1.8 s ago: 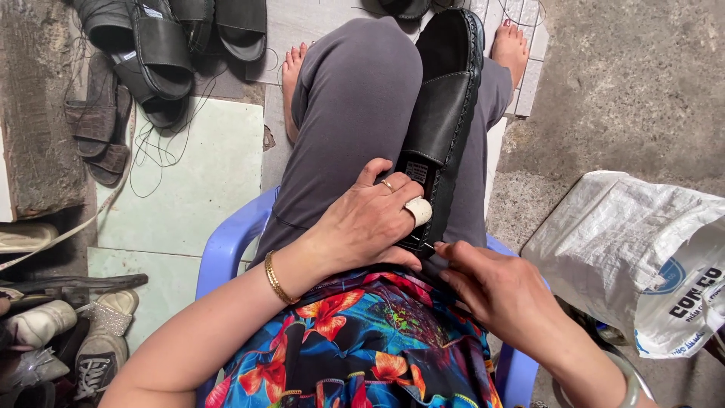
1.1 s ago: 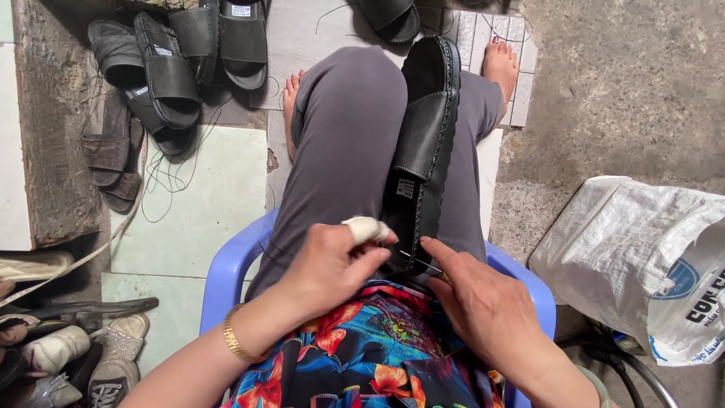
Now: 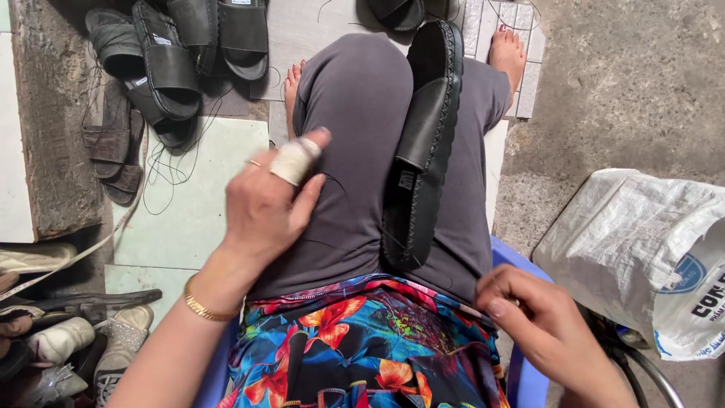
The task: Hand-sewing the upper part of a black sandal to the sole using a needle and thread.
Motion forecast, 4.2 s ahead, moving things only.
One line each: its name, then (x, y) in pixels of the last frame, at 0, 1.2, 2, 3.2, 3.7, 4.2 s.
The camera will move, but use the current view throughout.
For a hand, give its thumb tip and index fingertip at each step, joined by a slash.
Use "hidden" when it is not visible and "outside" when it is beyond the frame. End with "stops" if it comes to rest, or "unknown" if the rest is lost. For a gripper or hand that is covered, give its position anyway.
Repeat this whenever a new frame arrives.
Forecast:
wooden-handled sewing awl: (506, 306) hidden (470, 303) (457, 197) (481, 221) (439, 268)
black sewing thread: (338, 232) (318, 182) (307, 212) hidden hidden (296, 237)
left hand: (322, 180)/(332, 147) (400, 262)/(426, 228) (269, 13)/(307, 21) (343, 265)/(324, 266) (357, 251)/(342, 216) (416, 286)/(384, 236)
right hand: (487, 300)/(478, 314) (477, 300)/(458, 258) (523, 264)/(506, 292) (427, 192)/(463, 117) (472, 239)/(468, 209) (466, 306)/(442, 259)

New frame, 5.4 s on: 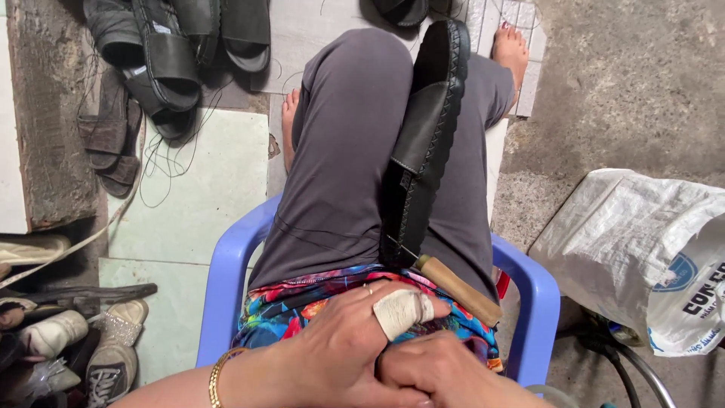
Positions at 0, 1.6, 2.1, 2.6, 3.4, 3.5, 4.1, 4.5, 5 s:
wooden-handled sewing awl: (451, 284) (451, 284) (451, 284) (451, 284) (434, 255) (434, 255) (473, 278) (502, 295) (479, 250)
black sewing thread: (334, 236) hidden hidden hidden hidden hidden (315, 227) (337, 213) (327, 202)
left hand: (431, 400)/(440, 304) (418, 378)/(399, 380) unknown
right hand: (381, 392)/(417, 391) (387, 366)/(370, 287) (422, 345)/(372, 335) (388, 363)/(368, 358) (443, 261)/(433, 235) (443, 264)/(434, 237) (577, 342)/(523, 287) (472, 301)/(477, 303) (463, 240)/(458, 255)

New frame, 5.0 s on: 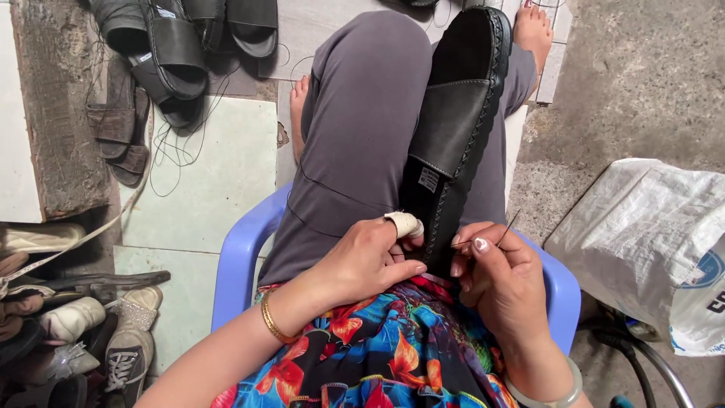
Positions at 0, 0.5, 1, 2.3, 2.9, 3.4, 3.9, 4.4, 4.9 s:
black slide sandal: (454, 138) (452, 134) (451, 136) (451, 136) (451, 136) (451, 136) (451, 136) (451, 154) (454, 153)
wooden-handled sewing awl: (494, 249) (472, 266) hidden hidden hidden hidden (458, 34) (460, 273) (456, 270)
black sewing thread: (334, 198) (335, 197) (335, 187) hidden hidden hidden (174, 194) hidden hidden
left hand: (423, 268)/(416, 245) (429, 253)/(420, 242) (410, 250)/(418, 231) unknown
right hand: (478, 239)/(471, 255) (482, 224)/(485, 244) (488, 288)/(470, 250) unknown

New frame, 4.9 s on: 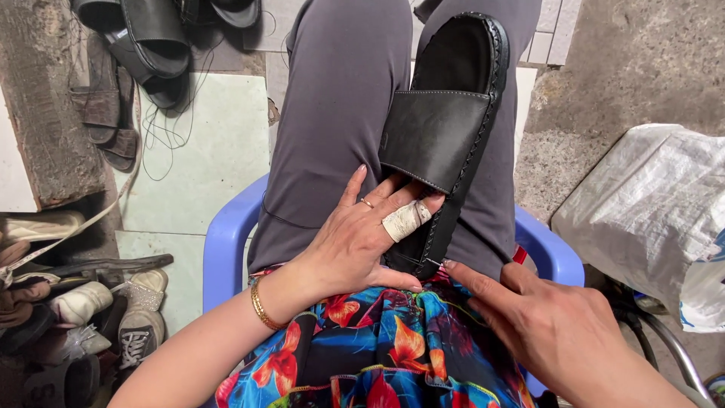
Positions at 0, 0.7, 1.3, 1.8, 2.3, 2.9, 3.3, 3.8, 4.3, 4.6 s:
wooden-handled sewing awl: (446, 269) (440, 275) (439, 269) (435, 266) (488, 292) (488, 287) (489, 282) (497, 274) (504, 268) (507, 265)
black sewing thread: hidden hidden (293, 239) (277, 222) (280, 229) (362, 218) (333, 192) (338, 198) (346, 166) (351, 146)
left hand: (420, 294)/(438, 199) (411, 302)/(413, 232) (399, 264)/(411, 243) (385, 257)/(390, 259) (410, 283)/(435, 238) (318, 181)/(323, 166) (402, 267)/(380, 263) (427, 324)/(415, 324) (324, 291)/(316, 297) (279, 3)/outside
right hand: (474, 309)/(455, 262) (446, 299)/(437, 269) (442, 281)/(436, 242) (441, 280)/(435, 243) (497, 320)/(442, 257) (536, 328)/(527, 342) (452, 280)/(453, 295) (466, 296)/(421, 283) (615, 238)/(620, 216) (469, 263)/(478, 267)

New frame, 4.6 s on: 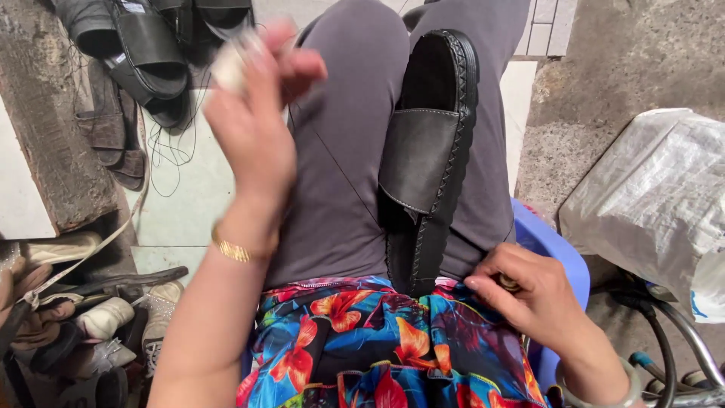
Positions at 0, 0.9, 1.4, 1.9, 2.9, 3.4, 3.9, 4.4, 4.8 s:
black slide sandal: (428, 163) (428, 163) (428, 166) (433, 162) (435, 163) (427, 168) (429, 172) (417, 180) (417, 180)
wooden-handled sewing awl: (507, 283) (449, 285) (445, 283) (440, 274) hidden hidden hidden (507, 305) (492, 309)
black sewing thread: (346, 181) (332, 247) (273, 244) (273, 244) (291, 244) (299, 239) (293, 235) (403, 269) (343, 229)
left hand: (265, 56)/(296, 44) (166, 193)/(159, 196) (420, 309)/(402, 244) (424, 291)/(412, 238) (407, 285)/(423, 241) (431, 269)/(455, 237) (415, 264)/(442, 255) (349, 244)/(333, 234) (409, 307)/(403, 301)
right hand: (470, 282)/(479, 285) (483, 317)/(453, 268) (482, 310)/(441, 268) (470, 296)/(441, 257) (469, 296)/(446, 250) (508, 313)/(460, 250) (595, 331)/(554, 283) (469, 320)/(486, 308) (461, 307)/(457, 308)

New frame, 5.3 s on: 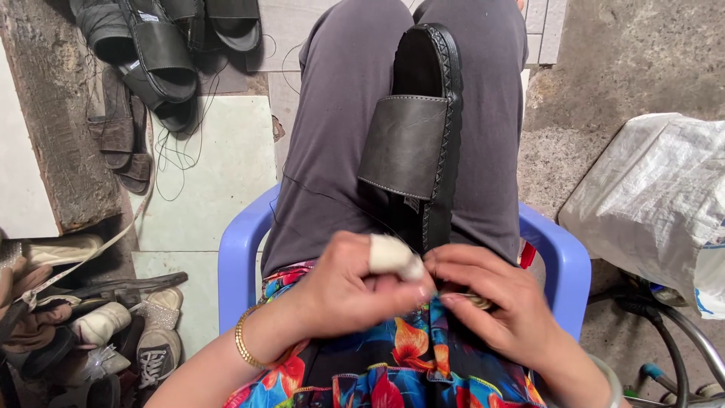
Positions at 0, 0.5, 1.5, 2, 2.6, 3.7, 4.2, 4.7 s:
wooden-handled sewing awl: (476, 299) (492, 279) (530, 230) (446, 257) (441, 251) hidden hidden (491, 276)
black sewing thread: (328, 201) hidden hidden (399, 250) (290, 211) hidden hidden (377, 216)
left hand: (425, 286)/(417, 284) (314, 264)/(328, 274) (423, 291)/(428, 272) (339, 225)/(324, 197) (430, 274)/(402, 219) (415, 271)/(420, 216) (402, 241)/(439, 222) (390, 253)/(372, 244)
right hand: (449, 291)/(440, 265) (528, 252)/(519, 221) (512, 242)/(511, 227) (491, 291)/(451, 244) (471, 284)/(441, 238) (476, 277)/(437, 227) (547, 335)/(518, 283) (455, 274)/(458, 273)

